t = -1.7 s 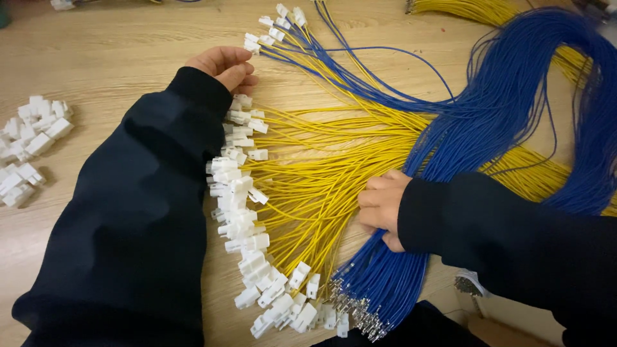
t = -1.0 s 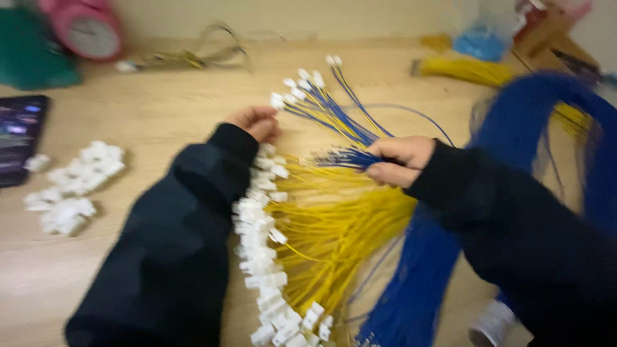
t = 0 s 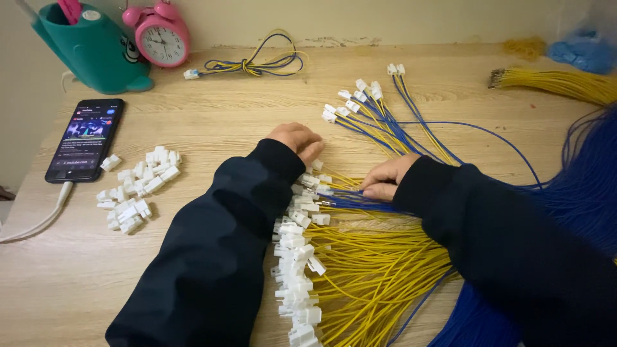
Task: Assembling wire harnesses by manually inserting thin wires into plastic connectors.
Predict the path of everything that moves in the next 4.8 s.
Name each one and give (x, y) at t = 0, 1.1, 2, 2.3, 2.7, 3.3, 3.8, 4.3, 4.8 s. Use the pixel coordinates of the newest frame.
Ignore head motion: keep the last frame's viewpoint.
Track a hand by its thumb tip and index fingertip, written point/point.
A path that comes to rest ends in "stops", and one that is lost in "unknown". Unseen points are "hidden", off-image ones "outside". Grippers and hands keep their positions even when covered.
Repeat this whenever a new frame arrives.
single blue wire with metal terminal: (355, 192) (337, 158) (341, 139) (340, 138) (339, 146) (346, 134) (344, 135) (343, 135) (344, 129)
white connector with yellow wire: hidden hidden (319, 169) (321, 143) (328, 131) (327, 129) (331, 130) (334, 133) (335, 127)
left hand: (324, 145)/(323, 140) (314, 168)/(319, 162) (315, 172)/(318, 160) (317, 145)/(324, 135) (322, 129)/(326, 123) (322, 127)/(326, 119) (325, 126)/(327, 116) stops
right hand: (364, 195)/(361, 192) (339, 160)/(340, 155) (344, 141)/(345, 140) (342, 139)/(345, 138) (342, 146)/(345, 147) (350, 143)/(352, 144) (350, 140)/(352, 142) (345, 134)/(347, 135) (341, 142)/(342, 135)

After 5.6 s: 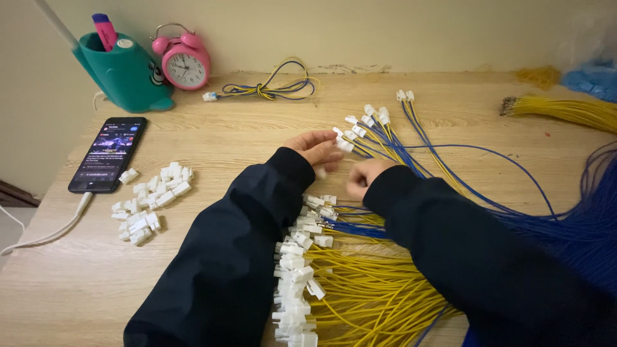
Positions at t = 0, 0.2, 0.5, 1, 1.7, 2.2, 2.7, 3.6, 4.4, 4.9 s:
white connector with yellow wire: (321, 173) (335, 148) (338, 150) (338, 153) (338, 152) (338, 151) (338, 153) (336, 152) (339, 154) (343, 157)
single blue wire with metal terminal: hidden hidden hidden (342, 202) (345, 180) (345, 190) (349, 166) (353, 162) stops
right hand: (345, 191)/(355, 186) (357, 178)/(365, 172) (359, 173)/(365, 170) (344, 202)/(345, 194) (352, 184)/(356, 182) (349, 192)/(350, 192) (355, 171)/(356, 174) (362, 165)/(363, 166) (361, 164)/(362, 167) (355, 162)/(358, 167)

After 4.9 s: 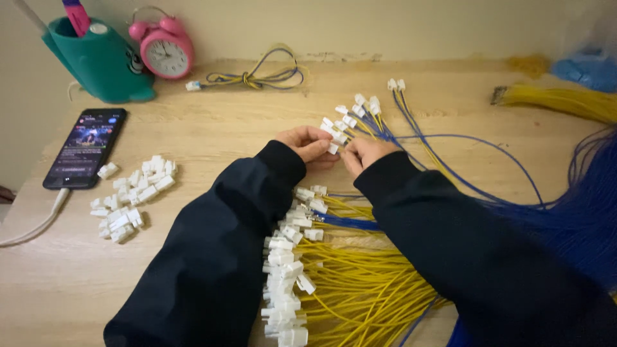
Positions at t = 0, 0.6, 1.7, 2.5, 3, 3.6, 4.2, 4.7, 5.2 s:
white connector with yellow wire: (334, 148) (336, 138) (340, 135) (340, 135) (340, 135) (340, 135) (340, 135) hidden hidden
white connector with yellow wire: (319, 190) (319, 190) (334, 145) (333, 145) (333, 145) (334, 145) (336, 147) (336, 138) (336, 140)
single blue wire with metal terminal: (339, 195) (336, 192) (358, 131) (353, 153) (354, 153) (350, 153) (346, 153) (353, 148) (353, 148)
right hand: (346, 153)/(349, 158) (339, 194)/(344, 182) (364, 137)/(362, 134) (357, 159)/(364, 159) (359, 160)/(366, 161) (355, 158)/(362, 160) (347, 154)/(353, 158) (338, 191)/(341, 185) (341, 201)/(345, 192)

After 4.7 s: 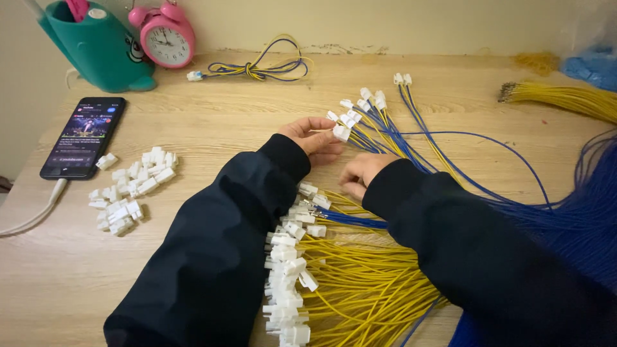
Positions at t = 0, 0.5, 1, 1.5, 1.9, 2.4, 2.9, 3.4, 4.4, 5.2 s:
single blue wire with metal terminal: hidden hidden hidden hidden hidden (340, 213) (343, 172) (355, 149) (359, 157) (351, 153)
left hand: (333, 135)/(332, 125) (332, 138)/(334, 127) (331, 130)/(338, 132) (328, 151)/(337, 139) (333, 146)/(337, 137) (338, 147)/(339, 136) (336, 145)/(339, 135) stops
right hand: (340, 186)/(343, 180) (343, 197)/(347, 188) (365, 163)/(375, 161) (367, 161)/(369, 152) (360, 160)/(360, 155) (344, 216)/(347, 207) (360, 175)/(358, 173) (364, 153)/(365, 151) (366, 161)/(371, 160) (355, 158)/(363, 161)

